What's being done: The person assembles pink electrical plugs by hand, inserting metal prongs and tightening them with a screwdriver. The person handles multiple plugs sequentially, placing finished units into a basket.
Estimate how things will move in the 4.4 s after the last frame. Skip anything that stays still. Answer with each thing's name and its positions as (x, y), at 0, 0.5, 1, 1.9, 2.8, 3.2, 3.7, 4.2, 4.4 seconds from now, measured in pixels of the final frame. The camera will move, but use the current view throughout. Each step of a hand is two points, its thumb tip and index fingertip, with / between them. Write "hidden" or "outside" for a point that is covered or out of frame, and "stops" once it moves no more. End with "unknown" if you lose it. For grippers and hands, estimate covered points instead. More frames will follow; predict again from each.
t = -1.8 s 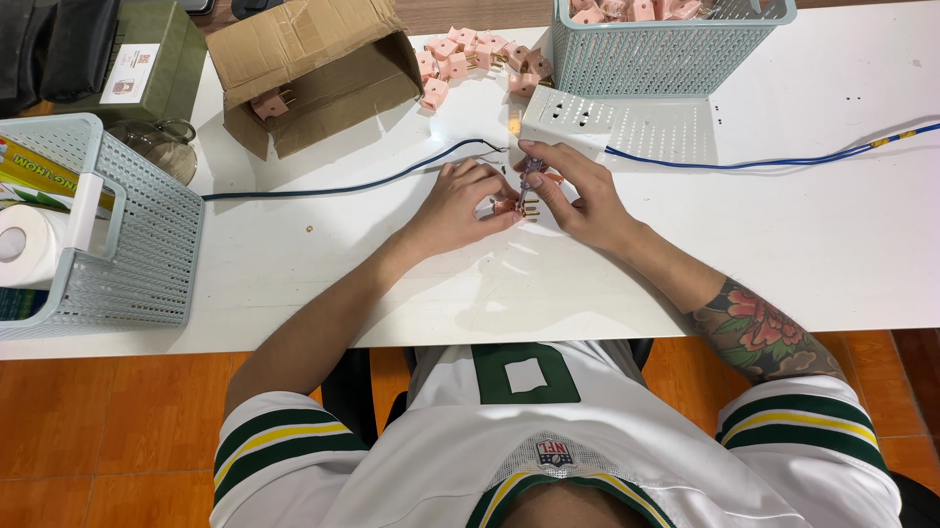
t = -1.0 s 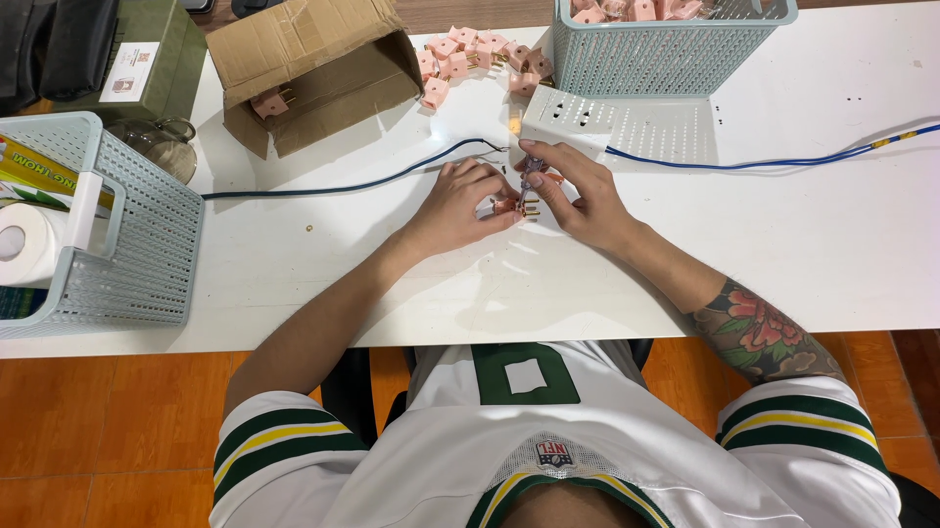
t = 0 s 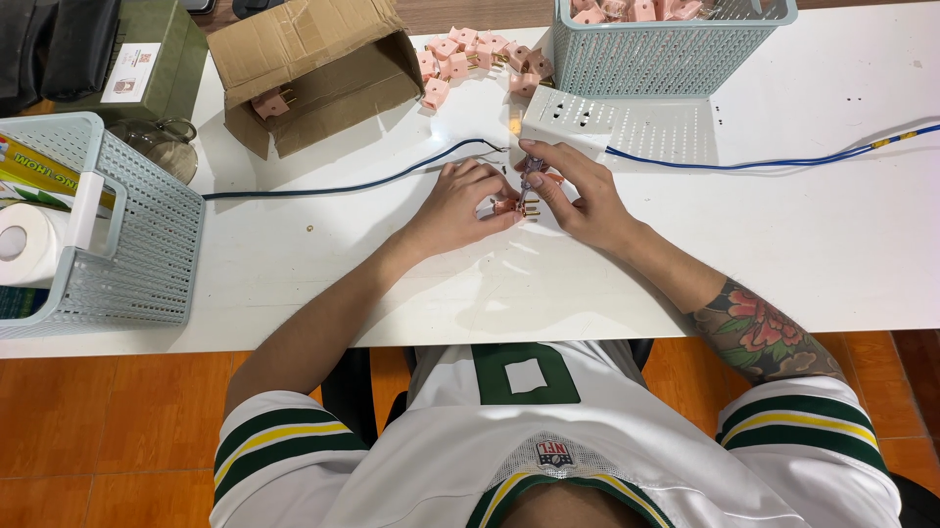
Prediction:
right hand: (532, 178)/(521, 143) (532, 177)/(520, 143) (532, 179)/(520, 143) (530, 179)/(527, 137) (528, 177)/(526, 135) (533, 165)/(526, 134) (529, 178)/(534, 143) (545, 160)/(526, 133) (530, 169)/(529, 138)

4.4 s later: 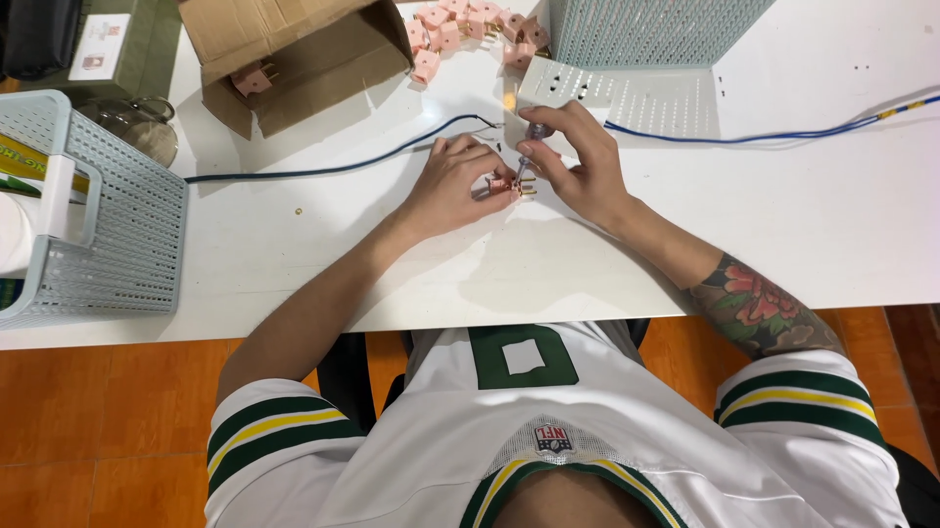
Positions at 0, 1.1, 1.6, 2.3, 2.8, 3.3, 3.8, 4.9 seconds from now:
clear-handled tester screwdriver: (529, 147) (532, 120) (532, 121) (523, 117) stops
pink plug cover: (549, 156) (549, 156) (549, 156) (540, 160) (521, 156) (508, 147) (507, 177) (506, 165)
left hand: (513, 196)/(506, 184) (513, 197)/(513, 178) (510, 196)/(510, 178) (512, 196)/(513, 176) (511, 169)/(516, 148) (497, 143)/(495, 146) (470, 145)/(477, 138) (506, 172)/(512, 151)
right hand: (527, 146)/(525, 112) (534, 151)/(547, 139) (543, 149)/(545, 140) (536, 171)/(541, 153) (519, 175)/(514, 155) (513, 167)/(512, 134) (513, 198)/(508, 168) (509, 190)/(513, 155)

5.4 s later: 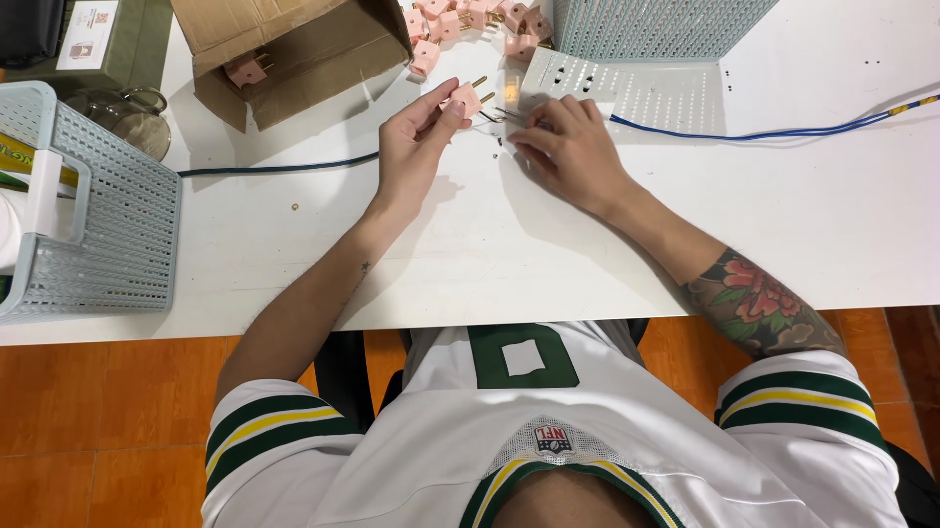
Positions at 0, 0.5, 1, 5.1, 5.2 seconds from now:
pink plug body with metal prongs: (466, 101) (474, 109) (484, 119) stops
pink plug cover: (464, 100) (472, 107) (482, 117) stops
left hand: (457, 106)/(455, 81) (464, 117)/(462, 90) (472, 127)/(471, 101) (484, 126)/(484, 100) (484, 128)/(482, 99)
right hand: (518, 150)/(512, 140) (495, 157)/(498, 150) (508, 147)/(511, 142) unknown

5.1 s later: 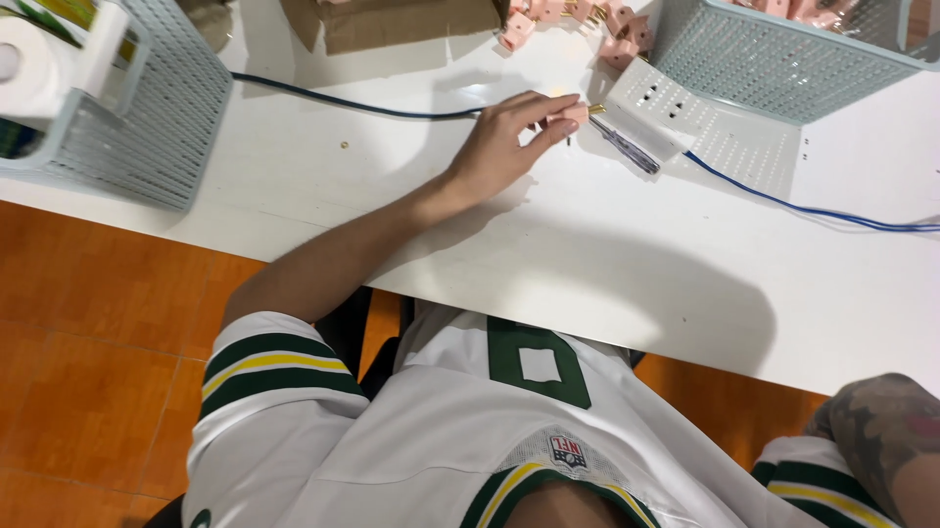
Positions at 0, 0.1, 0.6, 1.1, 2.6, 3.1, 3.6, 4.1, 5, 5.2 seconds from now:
pink plug body with metal prongs: (574, 116) (576, 116) (576, 110) (554, 90) (572, 126) (570, 131) (575, 138) (580, 142) (573, 125) (559, 112)
pink plug cover: (573, 113) (575, 114) (575, 109) (553, 89) (569, 124) (569, 129) (574, 136) (579, 141) (573, 125) (559, 112)
left hand: (572, 126)/(579, 99) (571, 127)/(578, 98) (568, 119)/(580, 101) (549, 83)/(553, 91) (569, 119)/(567, 124) (577, 127)/(572, 130) (580, 133)/(575, 136) (578, 137)/(574, 141) (562, 119)/(565, 124) (553, 113)/(555, 122)

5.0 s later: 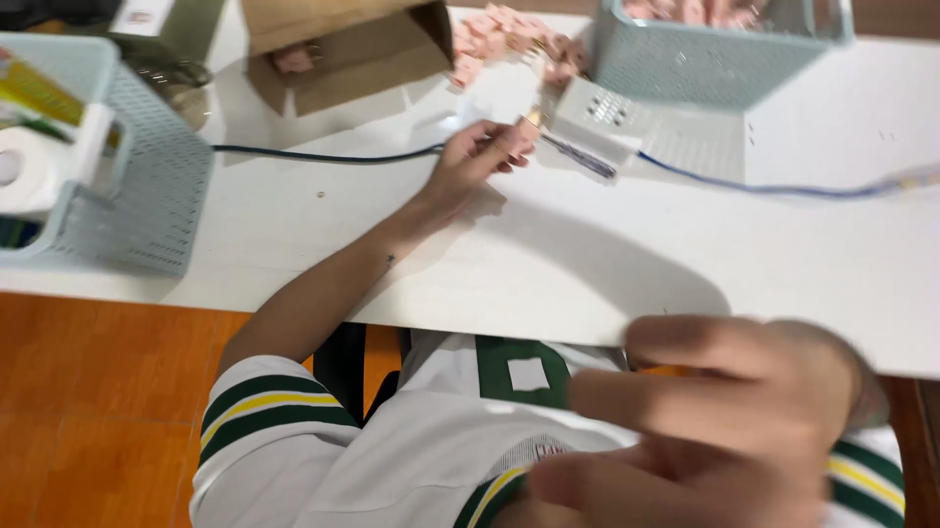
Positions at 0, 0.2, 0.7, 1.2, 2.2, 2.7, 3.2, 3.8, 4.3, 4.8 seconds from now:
clear-handled tester screwdriver: (579, 157) (579, 157) (545, 136) (587, 144) (564, 159) (560, 150) (559, 151) (549, 154) (550, 152) (557, 157)
pink plug body with metal prongs: (523, 136) (507, 127) (493, 113) (477, 95) (508, 116) (510, 115) (515, 116) (517, 121) (521, 127) (515, 120)
pink plug cover: (523, 136) (507, 127) (493, 114) (477, 97) (508, 117) (513, 117) (518, 118) (520, 123) (524, 129) (518, 120)
left hand: (510, 133)/(516, 137) (501, 129)/(507, 137) (482, 106)/(488, 112) (465, 94)/(473, 102) (499, 115)/(500, 119) (509, 135)/(496, 127) (514, 140)/(504, 126) (515, 141)/(506, 130) (520, 150)/(509, 138) (513, 140)/(503, 135)
right hand: (511, 483)/(556, 458) (489, 486)/(568, 486) (565, 163)/(563, 137) (577, 143)/(586, 133) (559, 161)/(563, 152) (558, 159)/(565, 149) (548, 162)/(557, 148) (554, 149)/(546, 162) (554, 154)/(546, 150) (543, 164)/(549, 147)

